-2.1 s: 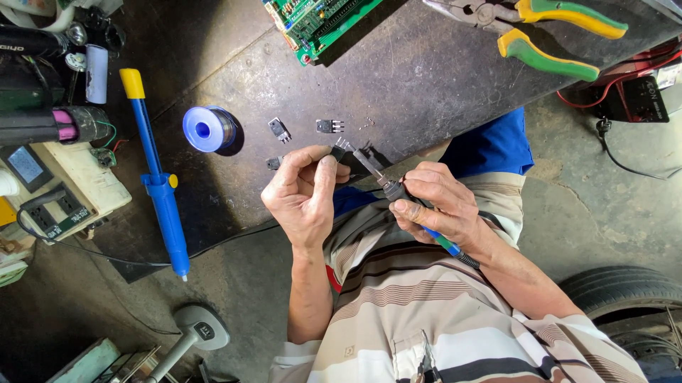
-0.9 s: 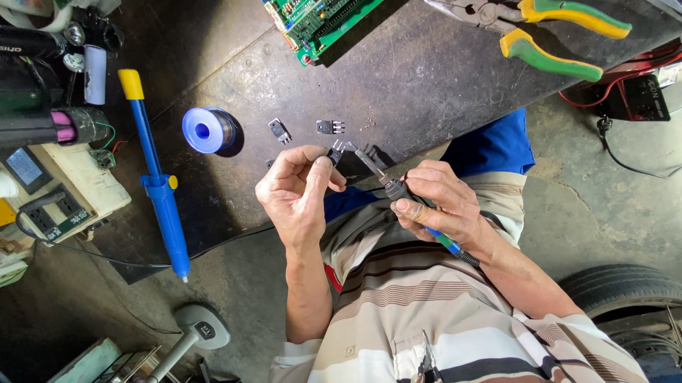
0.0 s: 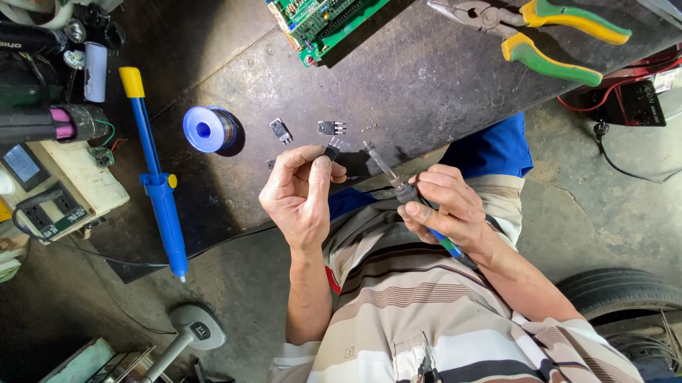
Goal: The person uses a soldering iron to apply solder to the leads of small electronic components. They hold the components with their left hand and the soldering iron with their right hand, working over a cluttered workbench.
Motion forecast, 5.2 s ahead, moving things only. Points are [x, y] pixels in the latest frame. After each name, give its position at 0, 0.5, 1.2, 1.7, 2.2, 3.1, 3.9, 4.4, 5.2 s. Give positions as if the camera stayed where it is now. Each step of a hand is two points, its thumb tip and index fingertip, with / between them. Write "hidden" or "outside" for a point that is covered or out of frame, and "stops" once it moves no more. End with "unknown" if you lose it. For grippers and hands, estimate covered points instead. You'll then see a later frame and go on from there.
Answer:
blue-handled soldering iron: [417, 206] [412, 202] [407, 206] [403, 202] [456, 203] [653, 103] [640, 66] [626, 106] [496, 179]
left hand: [325, 158]/[324, 151] [323, 157]/[322, 148] [329, 162]/[325, 155] [335, 165]/[332, 162] [324, 156]/[325, 151] [403, 171]/[390, 150] [441, 158]/[394, 123] [427, 111]/[428, 109] [315, 201]/[308, 202]
right hand: [404, 209]/[404, 207] [402, 208]/[401, 208] [398, 212]/[395, 208] [393, 209]/[389, 204] [444, 214]/[452, 205] [585, 126]/[632, 113] [566, 73]/[621, 70] [579, 113]/[616, 115] [476, 206]/[489, 189]

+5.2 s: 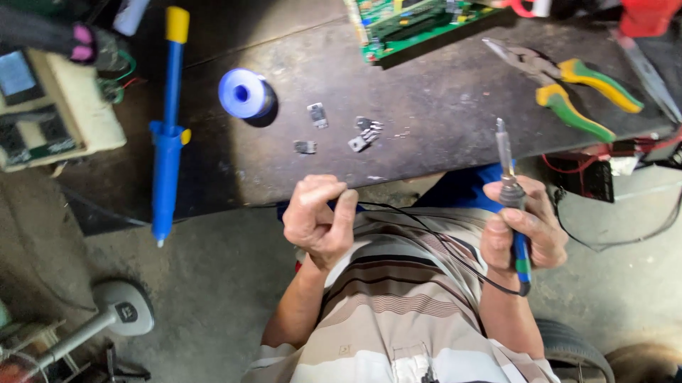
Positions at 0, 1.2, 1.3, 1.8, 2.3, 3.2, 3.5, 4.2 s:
blue-handled soldering iron: [514, 205] [344, 184] [359, 195] [366, 200] stops
black three-legged transistor: [304, 147] [311, 163] [304, 153] [302, 149] stops
left hand: [348, 187]/[342, 186] [295, 168]/[295, 153] [288, 160]/[290, 149] [284, 154]/[286, 141] [286, 154]/[287, 142] [285, 155]/[288, 142] [289, 156]/[290, 141] [290, 158]/[291, 148]
right hand: [492, 225]/[503, 213] [328, 206]/[323, 196] [362, 226]/[347, 195] [360, 210]/[360, 195] [361, 209]/[356, 195] stops

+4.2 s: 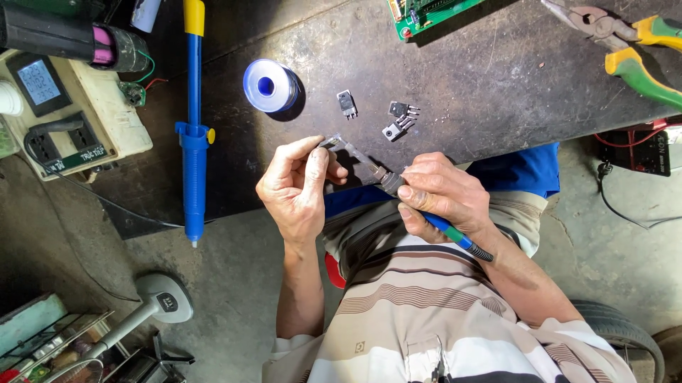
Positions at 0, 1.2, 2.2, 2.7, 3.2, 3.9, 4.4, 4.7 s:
blue-handled soldering iron: [408, 196] [408, 196] [409, 198] [429, 192] [433, 197] [415, 199] stops
black three-legged transistor: [325, 144] [328, 146] [328, 150] [327, 146] [325, 148] [321, 157] stops
left hand: [320, 153]/[321, 142] [321, 151]/[323, 140] [320, 154]/[321, 143] [313, 152]/[312, 143] [321, 157]/[322, 152] [320, 163]/[319, 158] stops
right hand: [400, 204]/[394, 195] [400, 209]/[390, 208] [400, 205]/[391, 206] [421, 210]/[417, 199] [427, 213]/[425, 203] [410, 212]/[401, 204] stops

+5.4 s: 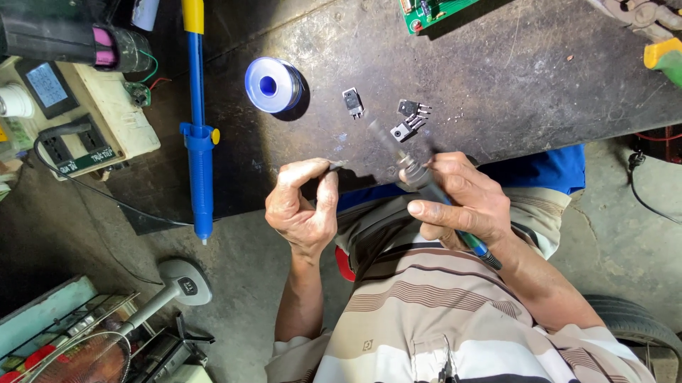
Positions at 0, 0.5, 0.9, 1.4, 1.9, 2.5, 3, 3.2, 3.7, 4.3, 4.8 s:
blue-handled soldering iron: [429, 190] [395, 181] [394, 183] [414, 171] [415, 200] [410, 213] [411, 208] [411, 207] stops
black three-legged transistor: [329, 167] [356, 193] [360, 193] [346, 184] [319, 168] [314, 166] [315, 153] [317, 151] [314, 155] stops
left hand: [332, 171]/[326, 164] [357, 193]/[358, 186] [360, 190]/[363, 189] [345, 185]/[343, 177] [327, 171]/[314, 161] [314, 169]/[309, 156] [310, 166]/[314, 148] [313, 165]/[324, 152] [308, 162]/[319, 151] [317, 167]/[311, 154] [317, 164]/[313, 154]
right hand: [417, 227]/[406, 217] [371, 196]/[384, 200] [377, 194]/[384, 205] [380, 202]/[397, 194] [428, 225]/[407, 202] [392, 212]/[392, 208] [396, 209]/[394, 204] [396, 207]/[395, 201] [391, 198]/[391, 195] [382, 200]/[388, 193] [380, 202]/[385, 200]

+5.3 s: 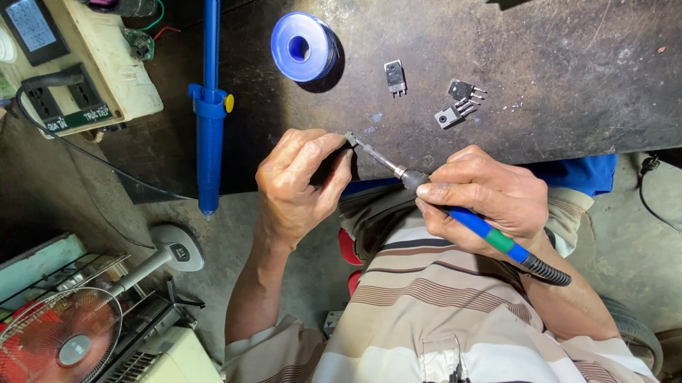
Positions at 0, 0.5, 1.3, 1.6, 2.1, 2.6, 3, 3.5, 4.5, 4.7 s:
blue-handled soldering iron: [445, 203] [446, 202] [446, 204] [449, 204] [442, 185] [376, 156] [376, 152] [393, 148] [441, 125] [459, 157]
black three-legged transistor: [347, 141] [348, 140] [349, 140] [351, 142] [345, 153] [330, 166] [326, 154] [323, 146] [318, 151] [317, 150]
small flat grey metal piece: hidden hidden hidden hidden [354, 146] [358, 162] [358, 167] [364, 144] [377, 94] [377, 94]
left hand: [346, 148]/[347, 141] [346, 145]/[346, 139] [347, 144]/[350, 137] [346, 148]/[352, 134] [340, 161]/[342, 148] [324, 176]/[323, 180] [320, 167]/[320, 157] [317, 157]/[317, 147] [321, 157]/[312, 149] [322, 155]/[307, 141]
right hand: [417, 197]/[420, 198] [419, 197]/[419, 197] [422, 194]/[420, 199] [425, 194]/[425, 198] [412, 195]/[416, 187] [361, 159]/[355, 153] [359, 176]/[366, 164] [367, 153]/[379, 147] [416, 136]/[437, 135] [438, 173]/[454, 165]

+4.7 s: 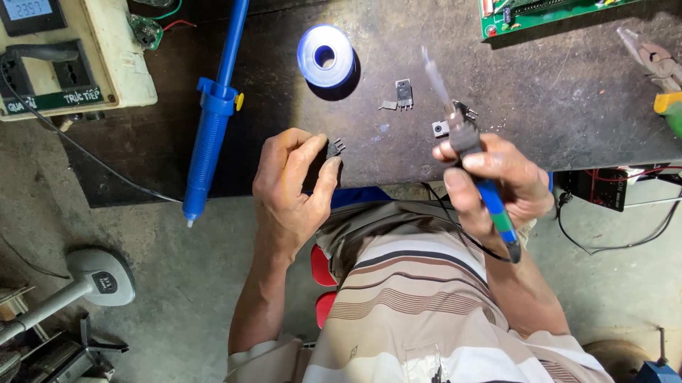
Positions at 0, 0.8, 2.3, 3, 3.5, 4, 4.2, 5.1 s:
blue-handled soldering iron: [472, 156] [442, 194] [486, 199] [487, 200] [479, 200] stops
black three-legged transistor: [332, 149] [356, 132] hidden [363, 123] stops
black three-legged transistor: [404, 93] [404, 93] [410, 97] [377, 147] [380, 137] [387, 142] stops
left hand: [334, 156]/[326, 139] [354, 140]/[345, 123] [404, 94]/[435, 74] [382, 152]/[382, 140] [380, 142]/[381, 129] [393, 154]/[389, 135] [393, 153]/[392, 137] [389, 144]/[396, 132]
right hand: [451, 171]/[469, 163] [425, 197]/[429, 191] [473, 199]/[478, 194] [473, 202]/[476, 198] [465, 200]/[466, 198] [466, 203]/[466, 199] stops

